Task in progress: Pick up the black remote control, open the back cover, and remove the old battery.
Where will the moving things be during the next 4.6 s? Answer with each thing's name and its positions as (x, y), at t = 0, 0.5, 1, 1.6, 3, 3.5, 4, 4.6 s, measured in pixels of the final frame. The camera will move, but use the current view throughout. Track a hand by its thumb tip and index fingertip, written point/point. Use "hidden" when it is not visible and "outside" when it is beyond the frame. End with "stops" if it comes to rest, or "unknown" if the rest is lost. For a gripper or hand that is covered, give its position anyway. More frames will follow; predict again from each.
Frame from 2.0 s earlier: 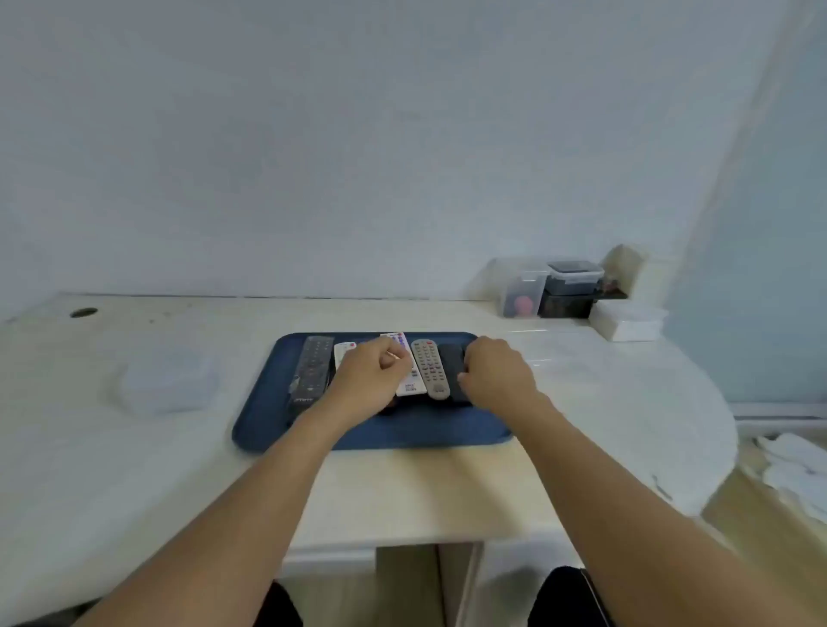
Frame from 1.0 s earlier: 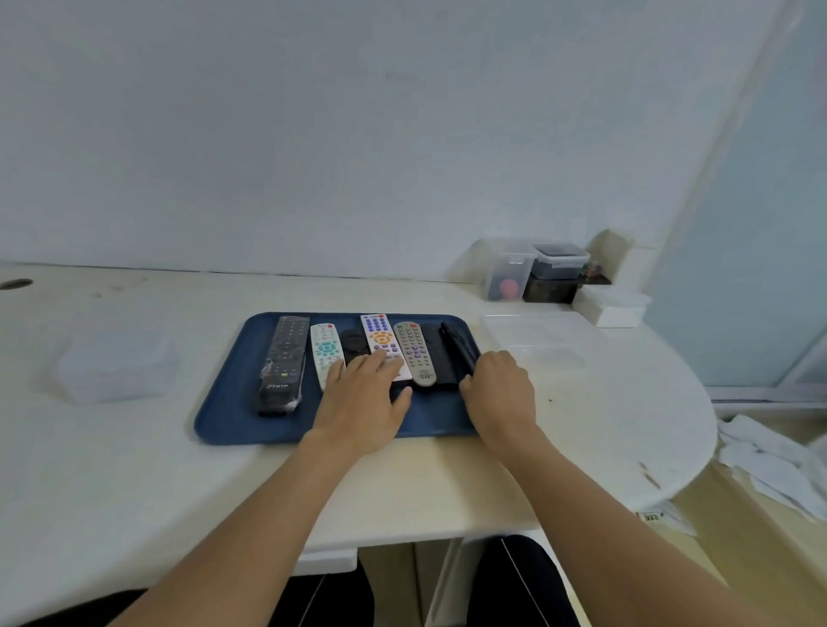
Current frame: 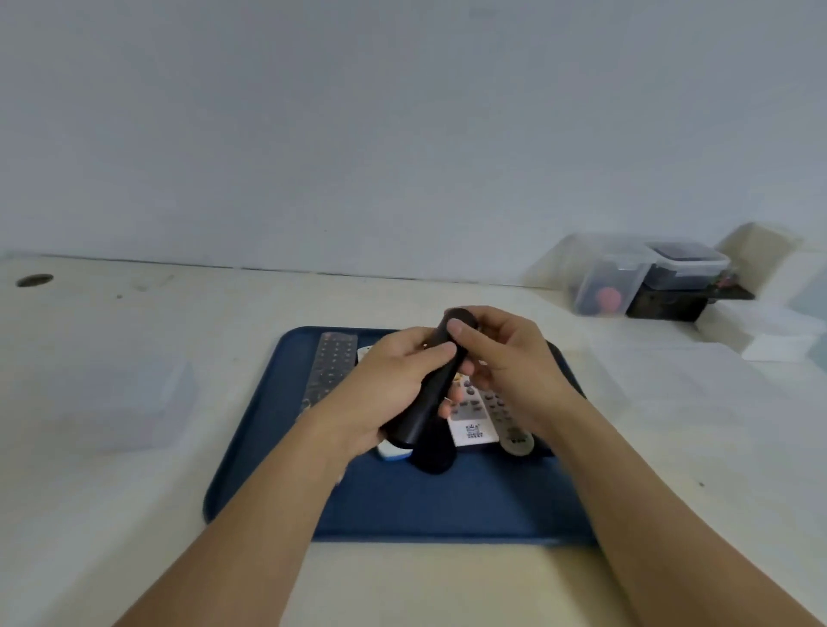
slim black remote control: (432, 378) (451, 369) (464, 358) (415, 341) (459, 388) (461, 367) (461, 369) (460, 383)
black remote back cover: (442, 358) (465, 353) (478, 341) (480, 338) (477, 508) stops
purple battery: hidden hidden hidden (424, 298) (474, 325) (471, 324) (474, 336) (533, 331)
purple battery: hidden hidden hidden (435, 301) (482, 328) (478, 328) (482, 340) (484, 332)
left hand: (450, 341)/(465, 344) (458, 363)/(468, 371) (473, 349)/(484, 355) (416, 306)/(432, 332) (474, 346)/(486, 366) (474, 345)/(479, 367) (476, 356)/(481, 371) (472, 339)/(487, 357)
right hand: (453, 321)/(444, 327) (477, 329)/(475, 328) (496, 310)/(487, 313) (517, 316)/(523, 334) (485, 326)/(502, 311) (493, 321)/(492, 311) (497, 319)/(498, 313) (527, 315)/(531, 296)

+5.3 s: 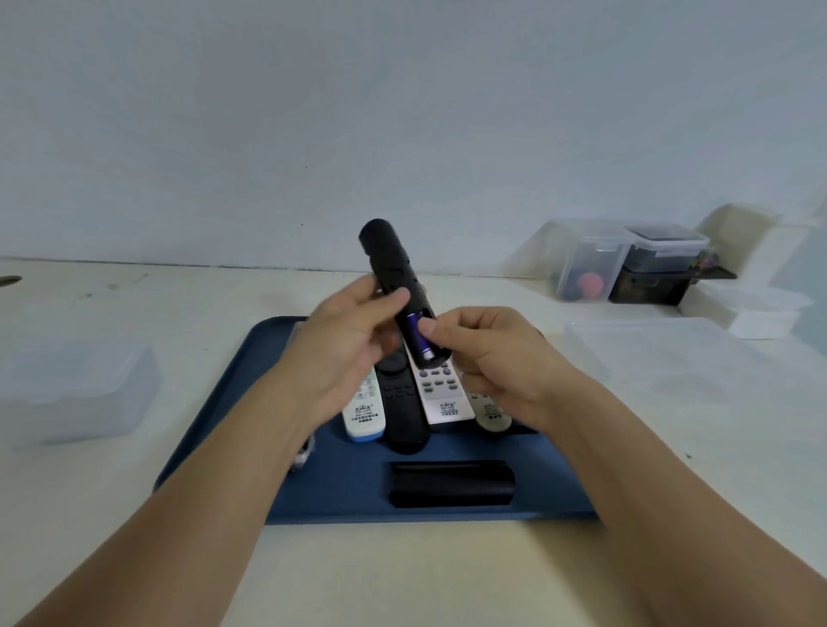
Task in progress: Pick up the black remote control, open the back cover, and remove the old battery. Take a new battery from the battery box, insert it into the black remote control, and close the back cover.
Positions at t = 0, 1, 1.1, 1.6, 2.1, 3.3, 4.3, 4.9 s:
slim black remote control: (403, 292) (397, 292) (399, 297) (398, 301) (405, 295) (571, 304) (587, 327) (591, 331)
purple battery: hidden (464, 335) (462, 340) (439, 336) (462, 325) hidden hidden (715, 386)
purple battery: (421, 337) (412, 346) (413, 352) (411, 357) (426, 352) hidden hidden (724, 403)
wide clear hinged plastic box: (665, 362) (665, 362) (665, 362) (665, 362) (665, 362) (671, 361) (686, 363) (669, 369)
left hand: (405, 284)/(417, 278) (403, 296)/(424, 267) (404, 301)/(424, 269) (404, 307)/(422, 278) (405, 301)/(428, 269) (596, 347)/(588, 332) (614, 378)/(608, 361) (618, 373)/(612, 366)
right hand: (422, 328)/(427, 346) (413, 330)/(420, 329) (413, 332)/(416, 331) (409, 325)/(405, 326) (431, 317)/(426, 303) (640, 405)/(627, 331) (673, 284)/(668, 259) (702, 342)/(685, 352)

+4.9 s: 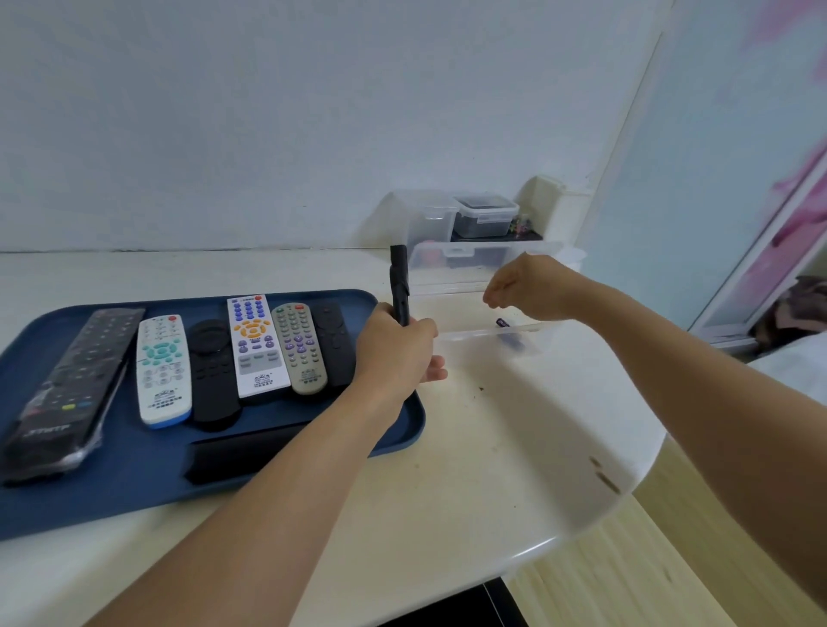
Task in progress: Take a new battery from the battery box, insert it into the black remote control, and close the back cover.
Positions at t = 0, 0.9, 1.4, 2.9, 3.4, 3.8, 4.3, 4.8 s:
slim black remote control: (399, 292) outside outside outside outside outside outside outside
left hand: (424, 327)/(418, 322) outside outside outside outside outside outside outside
right hand: (499, 294)/(487, 304) (34, 365)/(27, 326) outside outside outside outside outside outside

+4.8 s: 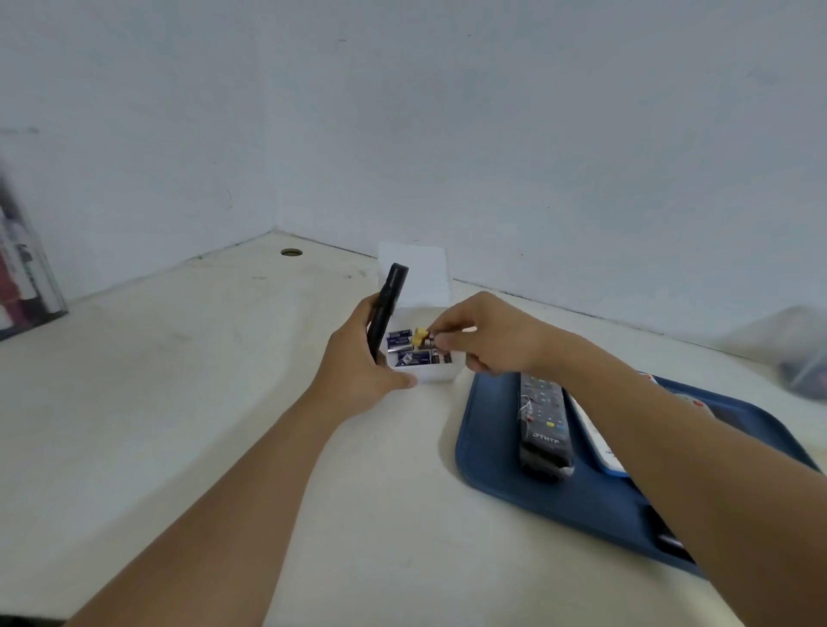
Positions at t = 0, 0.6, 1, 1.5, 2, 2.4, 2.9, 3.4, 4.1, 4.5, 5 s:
slim black remote control: (385, 310) (503, 309) (630, 339) (621, 357) (647, 365) (642, 371) (648, 365) (655, 375) (645, 375) (645, 377) (642, 348)
small translucent battery box: (421, 346) (400, 347) stops
black and gold battery: (428, 339) (596, 328) (703, 362) (709, 380) (708, 377) (742, 378) (672, 399) (686, 390) (653, 399) (649, 406) (631, 382)
black and gold battery: (420, 339) (583, 330) (669, 356) (663, 375) (681, 396) (672, 397) hidden hidden hidden hidden hidden
left hand: (419, 379)/(393, 302) (573, 316)/(540, 313) (681, 355)/(670, 354) (664, 365)/(668, 356) (704, 375)/(701, 374) (686, 381)/(696, 375) (660, 341)/(694, 375) (657, 346)/(689, 379) (644, 345)/(685, 379) (644, 345)/(690, 382) (638, 319)/(696, 347)
right hand: (439, 338)/(432, 346) (600, 339)/(575, 333) (704, 375)/(688, 364) (729, 394)/(716, 377) (737, 374)/(715, 356) (753, 354)/(737, 351) (690, 401)/(676, 384) (675, 396)/(695, 384) (645, 402)/(653, 380) (641, 407)/(648, 384) (717, 364)/(705, 346)

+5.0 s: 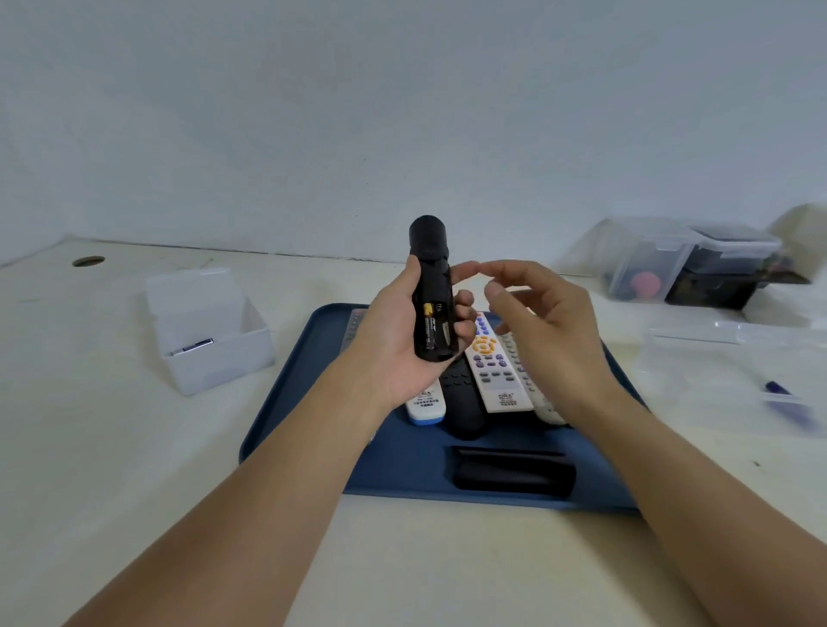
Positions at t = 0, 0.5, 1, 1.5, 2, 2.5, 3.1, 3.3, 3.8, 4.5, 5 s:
slim black remote control: (433, 288) (460, 310) (439, 299) (416, 288) (421, 283) (435, 284) (427, 281) (426, 289) (433, 292) (430, 294) (441, 296)
black remote back cover: (513, 472) (513, 472) (513, 472) (513, 472) (513, 472) (513, 472) (513, 472) (513, 472) (511, 471) (517, 471) (480, 346)
black and gold battery: (429, 326) (445, 351) (448, 334) (448, 322) (451, 325) (458, 340) (450, 332) (446, 341) (446, 339) (441, 338) hidden
black and gold battery: hidden (486, 333) (505, 293) (470, 311) (466, 315) (472, 336) (460, 330) (455, 339) (456, 337) (449, 337) hidden
left hand: (421, 259)/(481, 276) (465, 276)/(519, 302) (430, 269)/(479, 281) (459, 289)/(446, 264) (454, 284)/(453, 256) (475, 302)/(475, 265) (462, 299)/(463, 273) (458, 317)/(460, 288) (457, 284)/(468, 289) (418, 271)/(462, 288) (421, 272)/(475, 279)
right hand: (491, 288)/(478, 273) (480, 334)/(468, 331) (511, 287)/(509, 271) (479, 315)/(483, 307) (482, 318)/(477, 310) (474, 329)/(476, 327) (485, 347)/(502, 364) (512, 460)/(515, 434) (518, 495)/(502, 445) (524, 493)/(528, 453) (483, 338)/(478, 340)

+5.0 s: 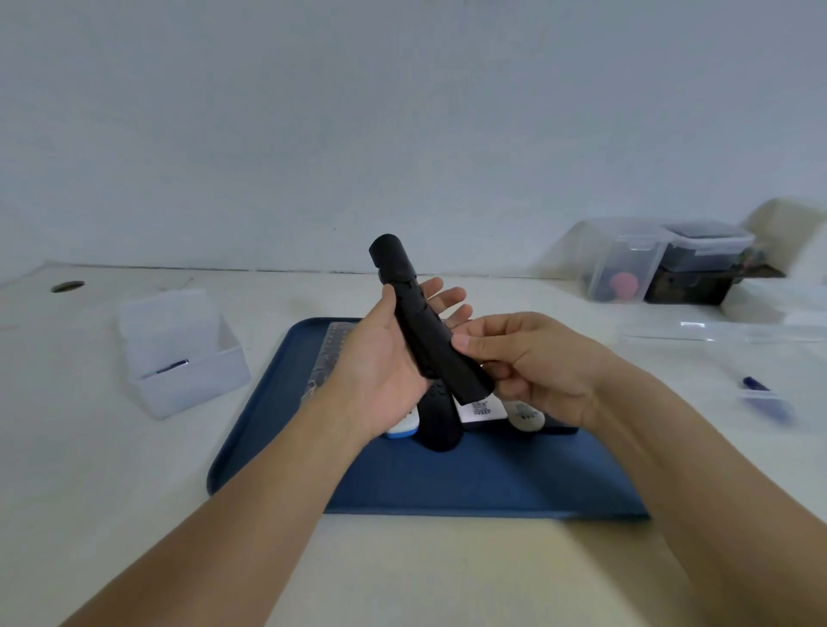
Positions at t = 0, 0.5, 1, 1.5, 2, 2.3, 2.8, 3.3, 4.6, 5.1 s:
slim black remote control: (411, 306) (423, 314) (427, 304) (458, 301) (450, 287) (449, 286) (450, 295) (449, 312) (491, 320) (580, 316)
black remote back cover: (451, 356) (435, 350) (456, 323) (491, 293) (484, 279) (483, 278) (481, 290) (475, 305) (519, 325) hidden
left hand: (390, 284)/(445, 288) (404, 283)/(451, 291) (397, 260)/(419, 260) (460, 330)/(440, 283) (449, 310)/(424, 263) (454, 309)/(429, 269) (454, 309)/(430, 261) (461, 322)/(439, 273) (484, 332)/(463, 288) (551, 435)/(542, 374)
right hand: (453, 347)/(448, 349) (445, 332)/(445, 361) (457, 319)/(453, 337) (493, 292)/(493, 277) (495, 276)/(492, 255) (493, 275)/(489, 258) (492, 288)/(482, 281) (480, 293)/(490, 263) (520, 305)/(514, 345) (583, 342)/(597, 364)

